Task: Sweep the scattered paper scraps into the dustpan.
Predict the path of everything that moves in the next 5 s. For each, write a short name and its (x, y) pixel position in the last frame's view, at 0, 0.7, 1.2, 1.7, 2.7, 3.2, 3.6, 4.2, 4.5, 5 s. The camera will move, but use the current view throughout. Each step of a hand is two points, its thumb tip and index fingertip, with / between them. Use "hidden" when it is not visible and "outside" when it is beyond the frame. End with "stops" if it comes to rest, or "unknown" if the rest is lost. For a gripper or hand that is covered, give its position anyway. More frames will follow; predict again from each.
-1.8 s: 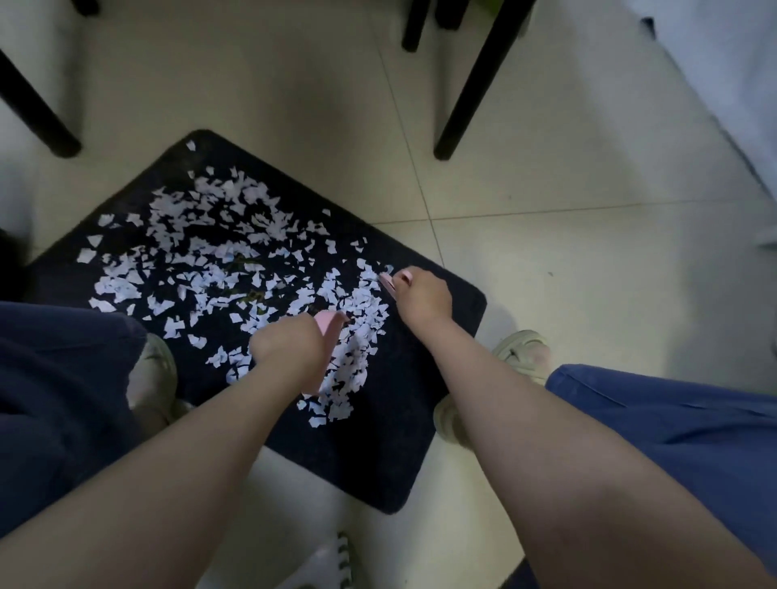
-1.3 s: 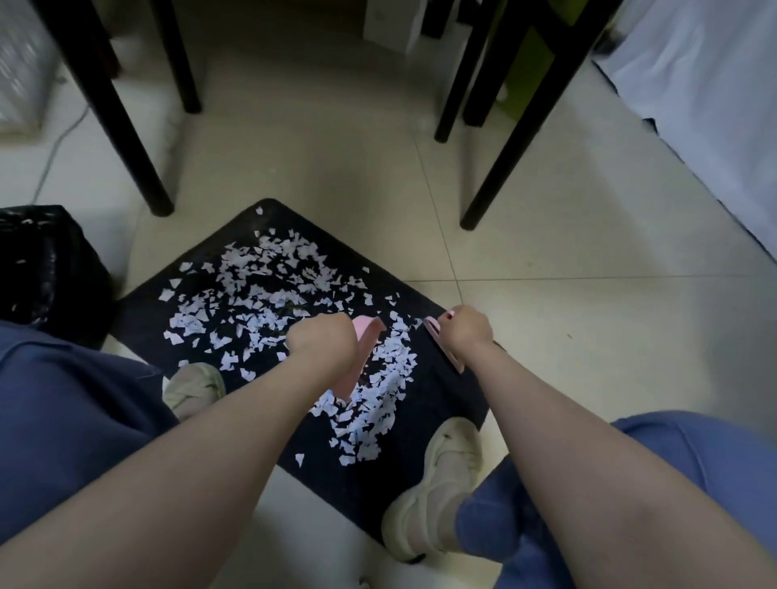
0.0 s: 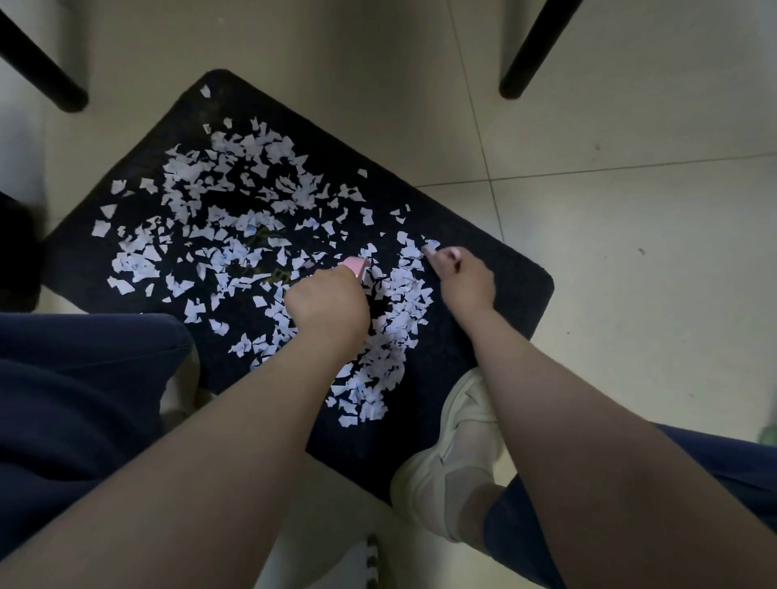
small pink dustpan: (356, 270) (366, 272) (323, 244) (339, 219) (330, 229) (312, 237) (306, 232) (313, 233) (309, 235) (304, 238)
small pink hand brush: (437, 257) (407, 255) (411, 265) (423, 218) (414, 237) (409, 230) (390, 220) (410, 211) (408, 244) (399, 228)
white paper scraps: (270, 255) (271, 255) (286, 290) (305, 283) (299, 284) (293, 289) (290, 287) (292, 286) (294, 288) (292, 293)
left hand: (346, 289)/(335, 301) (349, 291)/(338, 299) (319, 221)/(289, 250) (325, 181)/(309, 197) (298, 215)/(307, 212) (281, 224)/(290, 222) (276, 218)/(284, 216) (280, 220)/(288, 220) (273, 221)/(285, 221) (269, 223)/(279, 226)
right hand: (443, 249)/(440, 266) (417, 244)/(414, 252) (412, 263)/(408, 268) (423, 217)/(430, 225) (422, 211)/(418, 226) (417, 207)/(412, 221) (394, 203)/(391, 214) (419, 186)/(419, 207) (419, 220)/(417, 233) (408, 205)/(403, 217)

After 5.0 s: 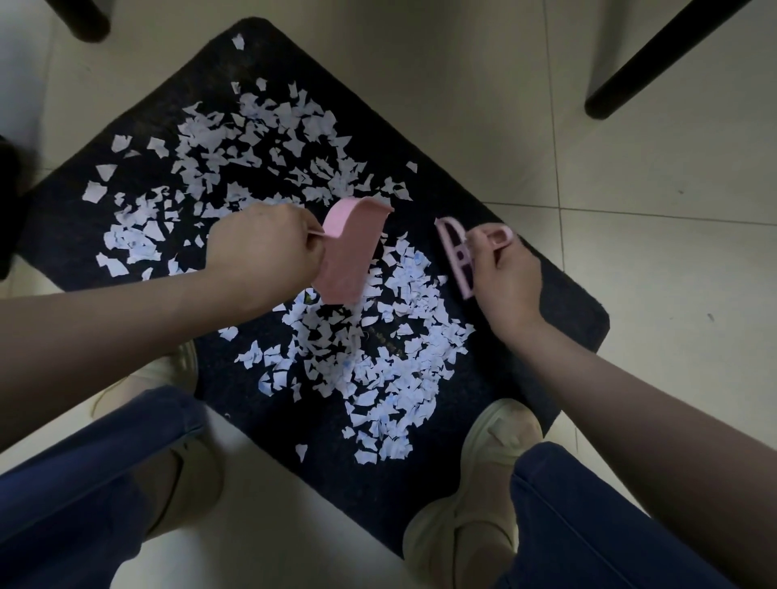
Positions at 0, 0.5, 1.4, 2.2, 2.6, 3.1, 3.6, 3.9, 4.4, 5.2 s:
small pink dustpan: (348, 249) (340, 244) (326, 232) (327, 234) (327, 234) (327, 224) (330, 207) (331, 204) (313, 202) (295, 193)
small pink hand brush: (461, 254) (432, 231) (429, 220) (439, 234) (455, 231) (456, 212) (416, 192) (442, 158) (421, 150) (402, 136)
white paper scraps: (316, 304) (314, 301) (313, 299) (313, 301) (315, 301) (317, 296) (318, 292) (324, 292) (324, 289) (322, 281)
left hand: (311, 225)/(319, 227) (301, 219)/(308, 222) (284, 212)/(294, 213) (287, 207)/(287, 217) (288, 207)/(286, 217) (284, 196)/(282, 204) (293, 182)/(295, 196) (293, 176)/(299, 189) (272, 177)/(283, 185) (249, 173)/(261, 181)
right hand: (480, 229)/(468, 241) (444, 208)/(439, 223) (443, 193)/(434, 205) (460, 202)/(450, 216) (479, 203)/(467, 214) (462, 199)/(455, 208) (425, 169)/(429, 201) (444, 139)/(448, 160) (415, 139)/(414, 153) (410, 115)/(406, 138)

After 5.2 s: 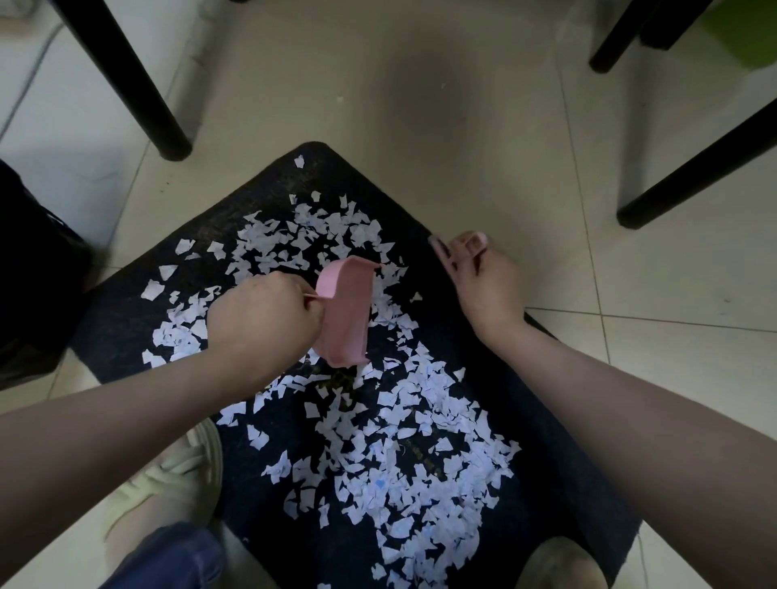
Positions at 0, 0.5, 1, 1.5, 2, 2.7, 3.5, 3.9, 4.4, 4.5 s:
small pink dustpan: (345, 310) (333, 306) (330, 309) (328, 309) (313, 288) (296, 297) (295, 294) stops
small pink hand brush: (449, 255) (440, 257) (435, 252) (437, 250) (420, 264) (401, 221) (379, 244) (396, 209) (390, 210) (376, 229)
white paper scraps: (362, 395) (361, 393) (361, 393) (359, 391) (352, 390) stops
left hand: (305, 293)/(313, 297) (291, 286)/(293, 296) (285, 290)/(285, 300) (275, 304)/(279, 315) (265, 277)/(267, 288) (246, 286)/(248, 294) (244, 282)/(246, 290) (249, 275)/(244, 286) (251, 281)/(245, 295) (253, 280)/(244, 294)
right hand: (458, 238)/(453, 257) (450, 237)/(448, 255) (442, 235)/(442, 253) (445, 233)/(444, 254) (428, 236)/(426, 253) (402, 199)/(406, 221) (379, 217)/(388, 238) (406, 186)/(411, 199) (398, 184)/(402, 199) (383, 207)/(388, 228)

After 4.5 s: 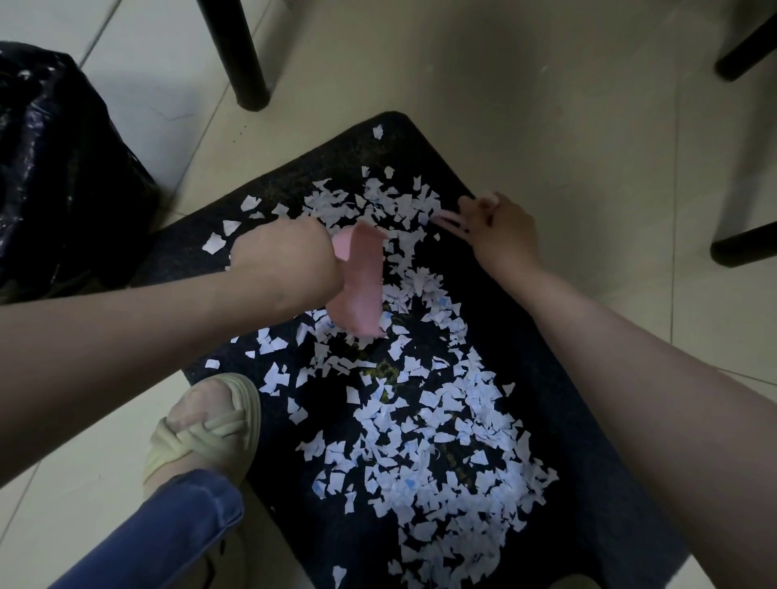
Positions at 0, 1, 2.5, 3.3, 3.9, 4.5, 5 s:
small pink dustpan: (359, 278) (353, 280) (338, 273) (336, 271) (318, 259) (317, 244) (316, 251)
small pink hand brush: (456, 222) (464, 181) (440, 197) (425, 207) (422, 180) (428, 147) (428, 129)
white paper scraps: (401, 383) (398, 381) (393, 376) (391, 374) (386, 370) (387, 362) (385, 357)
left hand: (325, 257)/(314, 270) (315, 262)/(307, 270) (298, 254)/(292, 265) (293, 254)/(285, 265) (280, 237)/(270, 252) (278, 223)/(274, 224) (278, 232)/(271, 241)
right hand: (470, 201)/(469, 223) (481, 157)/(479, 171) (462, 163)/(458, 190) (440, 163)/(440, 197) (444, 133)/(437, 166) (438, 132)/(431, 155) (433, 114)/(430, 137)

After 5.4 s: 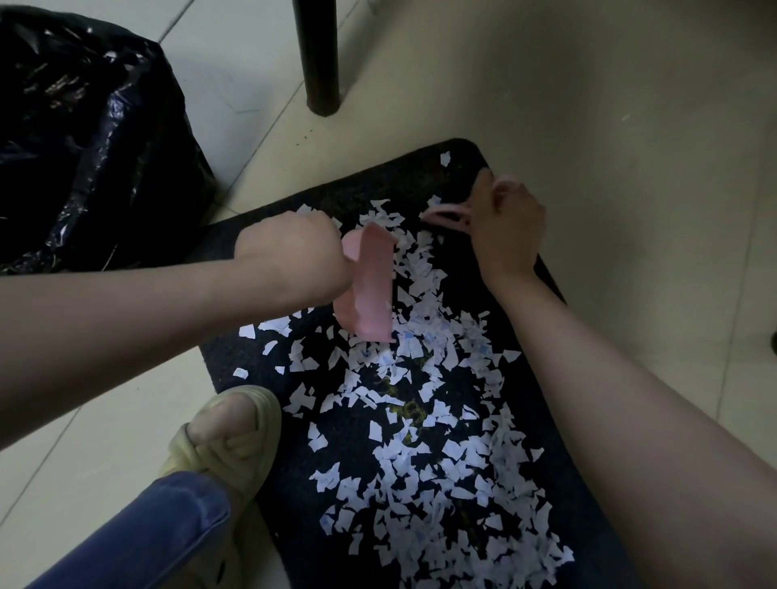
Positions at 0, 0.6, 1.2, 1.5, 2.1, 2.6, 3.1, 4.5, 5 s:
small pink dustpan: (367, 282) (358, 264) (354, 269) (349, 272) (350, 273) (352, 274) (350, 273) (339, 268) (334, 267)
small pink hand brush: (455, 216) (470, 212) (483, 177) (478, 146) (483, 188) (495, 192) (502, 177) (472, 145) (466, 145)
left hand: (333, 256)/(326, 261) (319, 237)/(310, 245) (313, 246)/(306, 253) (309, 251)/(307, 253) (320, 250)/(303, 262) (316, 251)/(304, 261) (318, 249)/(301, 263) (300, 243)/(292, 248) (294, 244)/(292, 250)
right hand: (488, 171)/(476, 208) (512, 165)/(491, 203) (531, 134)/(515, 161) (467, 133)/(461, 154) (509, 147)/(500, 177) (548, 124)/(522, 170) (546, 124)/(530, 157) (466, 133)/(466, 153) (457, 127)/(454, 150)

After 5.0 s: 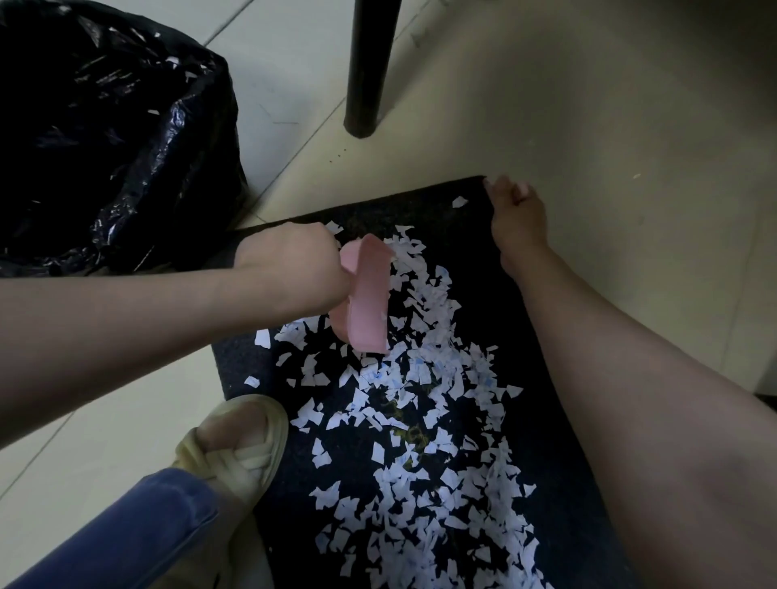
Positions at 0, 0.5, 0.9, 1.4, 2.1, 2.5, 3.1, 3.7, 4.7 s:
small pink dustpan: (364, 293) (403, 301) (355, 293) (365, 297) (364, 286) (351, 292) (359, 289) (355, 287) (348, 292)
small pink hand brush: (498, 189) (506, 259) (500, 225) (463, 225) (488, 220) (449, 233) (479, 234) (483, 197) (436, 258)
white paper scraps: (410, 419) (416, 455) (413, 443) (412, 426) (413, 429) (411, 418) (413, 422) (410, 422) (413, 437)
left hand: (331, 267)/(325, 270) (369, 272)/(360, 281) (314, 267)/(309, 275) (335, 270)/(330, 276) (328, 262)/(324, 266) (318, 267)/(311, 276) (325, 267)/(319, 274) (317, 265)/(310, 274) (312, 272)/(304, 276)
right hand: (493, 172)/(486, 192) (523, 209)/(505, 235) (525, 207)/(509, 222) (498, 184)/(486, 223) (520, 166)/(501, 204) (461, 188)/(453, 220) (494, 171)/(484, 210) (505, 166)/(498, 184) (442, 202)/(439, 246)

